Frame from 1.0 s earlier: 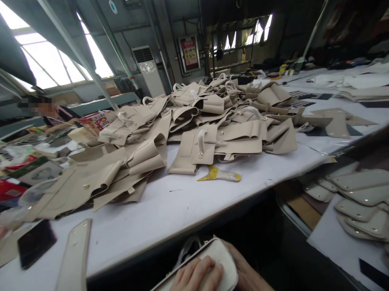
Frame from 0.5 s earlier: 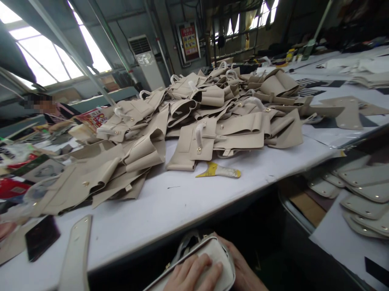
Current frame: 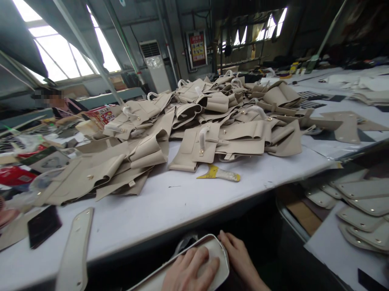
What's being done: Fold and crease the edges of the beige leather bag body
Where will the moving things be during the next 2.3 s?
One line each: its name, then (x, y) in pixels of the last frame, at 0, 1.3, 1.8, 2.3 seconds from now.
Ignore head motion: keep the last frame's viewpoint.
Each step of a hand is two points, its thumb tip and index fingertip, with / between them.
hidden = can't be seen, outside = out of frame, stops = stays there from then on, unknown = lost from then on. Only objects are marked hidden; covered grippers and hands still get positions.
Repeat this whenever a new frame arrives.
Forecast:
beige leather bag body with white base: (185, 267) (197, 277) (195, 274) (196, 270)
left hand: (216, 289)/(219, 261) (202, 248)/(216, 242) (204, 243)/(218, 244) (205, 242)/(217, 244)
right hand: (220, 231)/(217, 245) (215, 252)/(215, 266) (209, 254)/(208, 260) (206, 247)/(215, 265)

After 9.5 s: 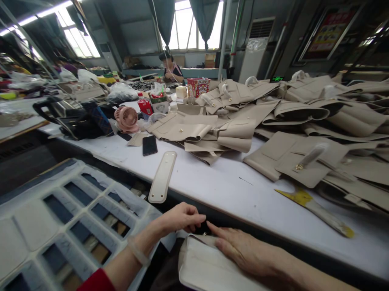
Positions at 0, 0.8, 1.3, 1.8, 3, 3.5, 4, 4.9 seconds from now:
beige leather bag body with white base: (219, 268) (212, 263) (215, 270) (227, 267) (227, 251) (222, 251) (217, 252) (228, 258)
left hand: (206, 220)/(199, 227) (190, 224)/(192, 229) unknown
right hand: (215, 242)/(208, 224) (196, 229)/(186, 236) (194, 235)/(185, 233) unknown

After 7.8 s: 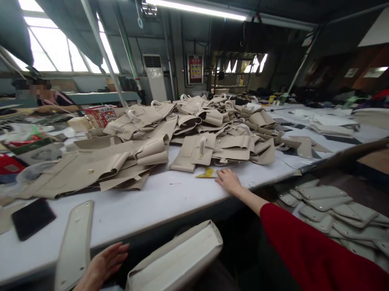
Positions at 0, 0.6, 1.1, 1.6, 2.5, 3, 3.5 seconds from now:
beige leather bag body with white base: (177, 260) (192, 253) (196, 257) (195, 255) (195, 261) (196, 262) (199, 265)
yellow creasing tool with wrapped handle: (214, 174) (224, 255) hidden hidden (231, 260) (229, 264) (224, 260)
right hand: (216, 178)/(217, 174) (211, 236)/(209, 244) unknown

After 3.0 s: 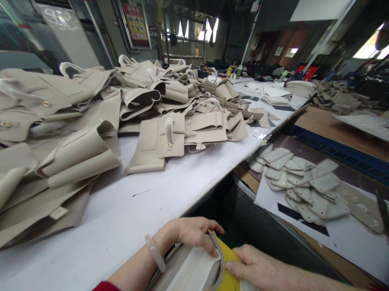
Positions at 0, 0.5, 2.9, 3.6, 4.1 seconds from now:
beige leather bag body with white base: (190, 271) (194, 269) (189, 267) (195, 260) (196, 260)
yellow creasing tool with wrapped handle: (233, 273) (227, 271) (211, 228) (212, 219) (209, 220)
left hand: (220, 264)/(225, 234) (216, 261)/(225, 227) (204, 245)/(200, 267) (203, 241)/(186, 217) (201, 239)/(202, 238)
right hand: (223, 268)/(228, 282) (218, 265)/(225, 282) (206, 239)/(209, 242) (199, 214)/(209, 213) (191, 218)/(204, 214)

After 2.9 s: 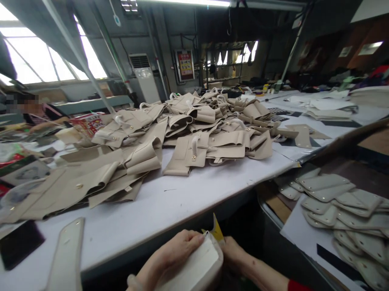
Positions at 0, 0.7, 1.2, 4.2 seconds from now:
beige leather bag body with white base: (196, 265) (200, 259) (200, 254) outside
yellow creasing tool with wrapped handle: (219, 236) (218, 224) (214, 224) (121, 288)
left hand: (205, 238)/(200, 256) (206, 237)/(198, 218) (204, 234)/(206, 235) outside
right hand: (212, 242)/(216, 249) (207, 215)/(217, 219) (200, 217)/(212, 218) outside/(117, 290)

